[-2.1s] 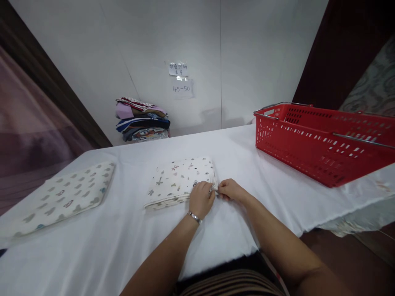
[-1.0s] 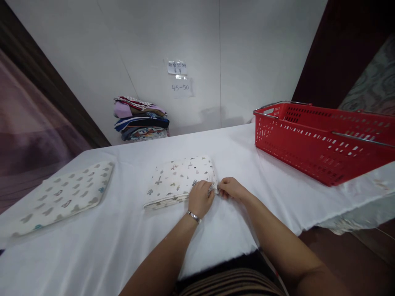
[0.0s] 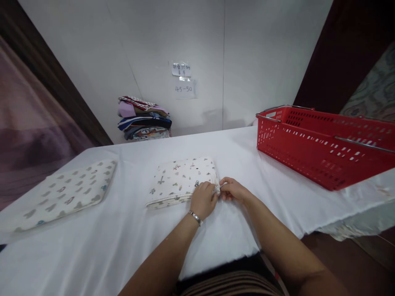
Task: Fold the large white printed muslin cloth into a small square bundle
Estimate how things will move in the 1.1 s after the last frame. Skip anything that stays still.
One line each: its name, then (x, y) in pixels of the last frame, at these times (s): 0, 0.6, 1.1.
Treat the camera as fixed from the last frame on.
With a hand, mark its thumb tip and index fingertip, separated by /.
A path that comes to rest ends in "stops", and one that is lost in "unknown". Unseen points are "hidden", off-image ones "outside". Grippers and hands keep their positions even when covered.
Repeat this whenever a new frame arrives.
left hand: (215, 194)/(217, 189) (213, 190)/(214, 183) (212, 188)/(213, 181)
right hand: (221, 190)/(220, 185) (219, 191)/(220, 193) (218, 188)/(221, 184)

